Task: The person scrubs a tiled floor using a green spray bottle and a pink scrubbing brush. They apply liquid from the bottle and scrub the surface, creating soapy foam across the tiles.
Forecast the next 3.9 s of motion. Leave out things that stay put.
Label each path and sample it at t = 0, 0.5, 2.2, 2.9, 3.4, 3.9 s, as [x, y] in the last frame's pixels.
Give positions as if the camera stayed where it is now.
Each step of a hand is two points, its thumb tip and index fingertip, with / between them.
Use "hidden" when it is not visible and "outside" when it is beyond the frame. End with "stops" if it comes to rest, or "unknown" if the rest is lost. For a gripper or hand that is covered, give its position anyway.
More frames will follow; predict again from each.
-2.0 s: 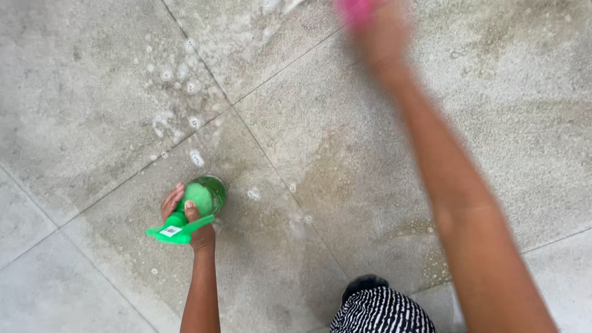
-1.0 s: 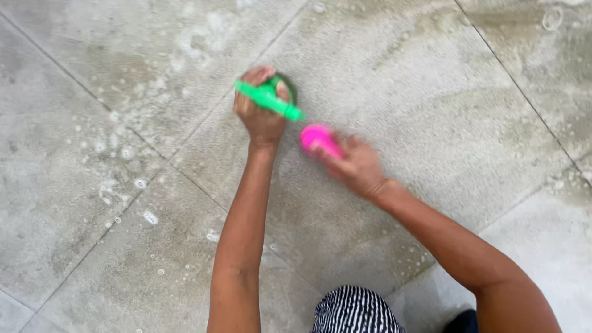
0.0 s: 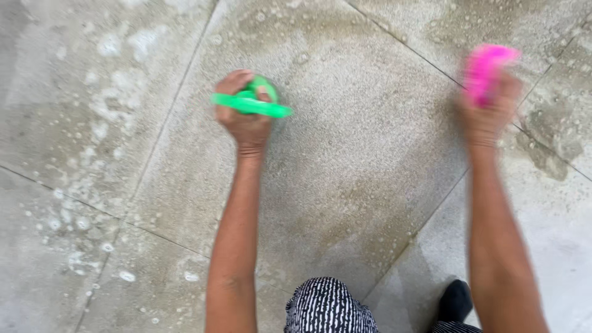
green spray bottle: [255, 98] [293, 85] [485, 55] [492, 51] [507, 47] [509, 42]
pink scrubbing brush: [486, 74] [526, 58] outside [491, 32] [515, 61] outside
left hand: [264, 83]/[255, 75] [299, 69]/[289, 61] [496, 42]/[487, 34] [502, 39]/[493, 29] [521, 39]/[511, 29] [525, 30]/[510, 20]
right hand: [473, 88]/[478, 79] [498, 90]/[516, 35] outside [482, 59]/[502, 22] [507, 81]/[513, 76] outside

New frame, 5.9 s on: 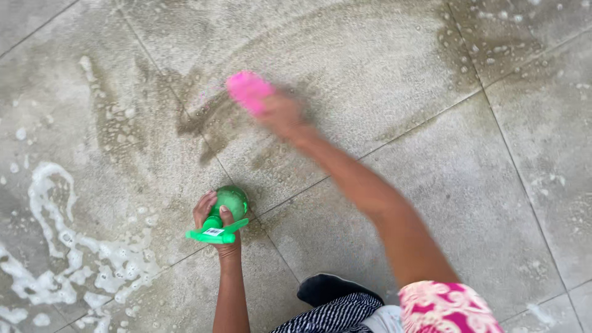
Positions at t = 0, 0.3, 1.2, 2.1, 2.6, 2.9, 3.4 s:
green spray bottle: [225, 212] [224, 213] [225, 209] [205, 222] [203, 224] [206, 223] [203, 228]
pink scrubbing brush: [251, 93] [548, 66] [475, 101] outside outside [125, 113] [279, 33]
left hand: [225, 205]/[217, 198] [224, 206]/[216, 200] [224, 205]/[216, 200] [203, 218]/[193, 214] stops
right hand: [268, 108]/[268, 89] [527, 45]/[531, 43] [467, 122]/[495, 106] outside outside [143, 113]/[143, 92] [285, 23]/[285, 12]

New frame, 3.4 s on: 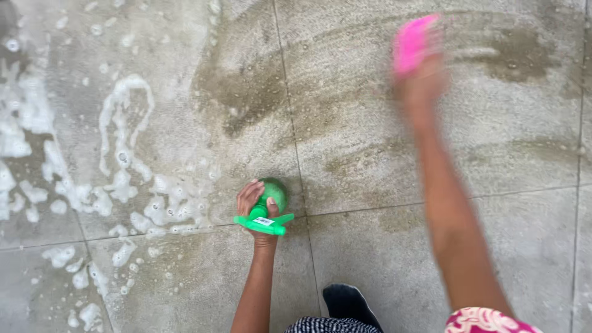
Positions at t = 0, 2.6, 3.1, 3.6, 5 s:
green spray bottle: [266, 203] [267, 195] [269, 199] [255, 249] [226, 189]
pink scrubbing brush: [413, 45] [239, 5] [519, 20] [183, 214] outside
left hand: [271, 193]/[263, 187] [269, 189]/[262, 182] [271, 191]/[263, 184] [256, 240]/[246, 236] [226, 182]/[218, 177]
right hand: [428, 39]/[429, 27] [264, 28]/outside [499, 45]/outside [200, 218]/[172, 217] outside

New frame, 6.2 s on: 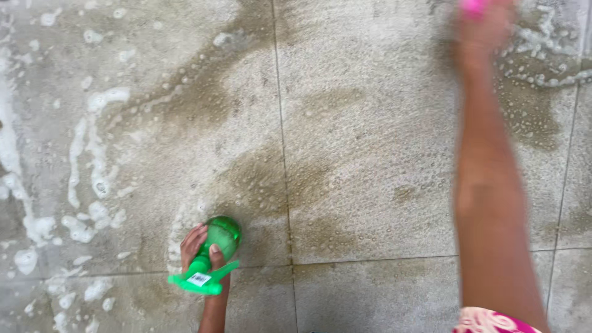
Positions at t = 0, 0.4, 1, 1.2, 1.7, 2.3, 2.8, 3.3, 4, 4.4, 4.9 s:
green spray bottle: [214, 250] [216, 257] [212, 255] [208, 252] [145, 257] outside [34, 329] [34, 331] [39, 331] outside outside
pink scrubbing brush: [475, 7] [464, 83] [425, 104] [246, 170] [417, 167] [135, 226] [353, 220] [292, 250] [345, 225] [139, 271] outside
left hand: [215, 245]/[206, 237] [215, 247]/[206, 238] [214, 244]/[206, 235] [204, 241]/[196, 235] [150, 252]/[136, 244] [28, 325]/[18, 324] [24, 327]/[17, 325] [20, 330]/[14, 328] [23, 329]/[16, 326] outside outside
right hand: [470, 13]/[478, 14] [460, 96]/[468, 91] [422, 121]/[439, 105] [266, 178]/[271, 155] [395, 180]/[419, 164] [135, 238]/[138, 221] [330, 223]/[352, 214] [288, 266]/[298, 257] [319, 233]/[338, 227] [156, 279]/[138, 266] outside

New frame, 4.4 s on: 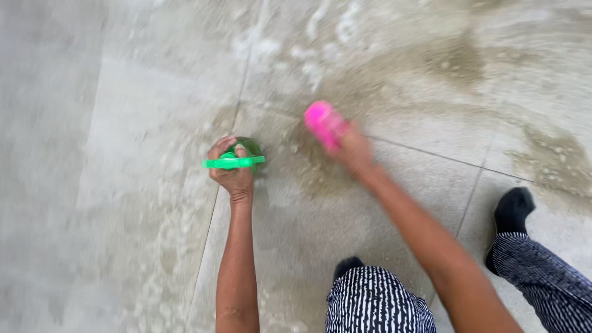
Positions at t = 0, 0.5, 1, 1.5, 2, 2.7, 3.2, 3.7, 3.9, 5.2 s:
green spray bottle: [239, 156] [143, 332] [159, 305] [204, 270] outside [463, 31] [418, 50] [455, 25] [454, 25] [450, 29]
pink scrubbing brush: [325, 125] [197, 283] [420, 55] [380, 60] outside outside outside outside [544, 12] [506, 88]
left hand: [237, 150]/[232, 145] [130, 332]/outside [146, 305]/[140, 303] [184, 271]/[173, 271] outside [466, 1]/outside [423, 31]/[404, 27] [458, 13]/[448, 9] [460, 12]/[448, 11] [460, 12]/[439, 13]
right hand: [333, 141]/[331, 118] [219, 262]/[187, 277] [403, 61]/[417, 39] [377, 107]/[378, 78] outside outside outside outside [544, 25]/[553, 8] [517, 104]/[518, 88]

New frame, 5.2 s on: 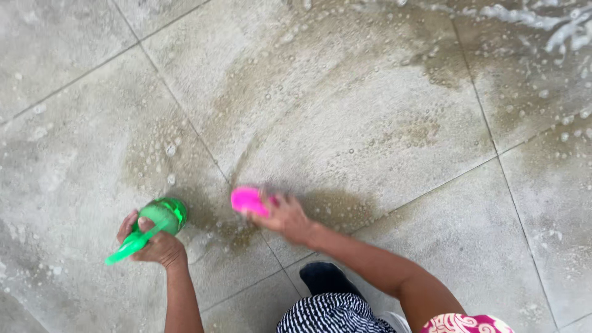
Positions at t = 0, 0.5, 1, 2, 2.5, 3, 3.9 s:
pink scrubbing brush: [253, 202] [471, 15] outside [209, 113] [228, 113] [376, 50] outside
left hand: [141, 219]/[134, 221] [142, 219]/[135, 221] [145, 221]/[135, 224] [146, 220]/[138, 220] [143, 218]/[134, 220] [141, 209]/[134, 211] [145, 207]/[136, 209]
right hand: [277, 199]/[262, 193] [475, 19]/[460, 24] outside [216, 121]/[221, 107] [248, 116]/[227, 108] [371, 59]/[391, 38] outside

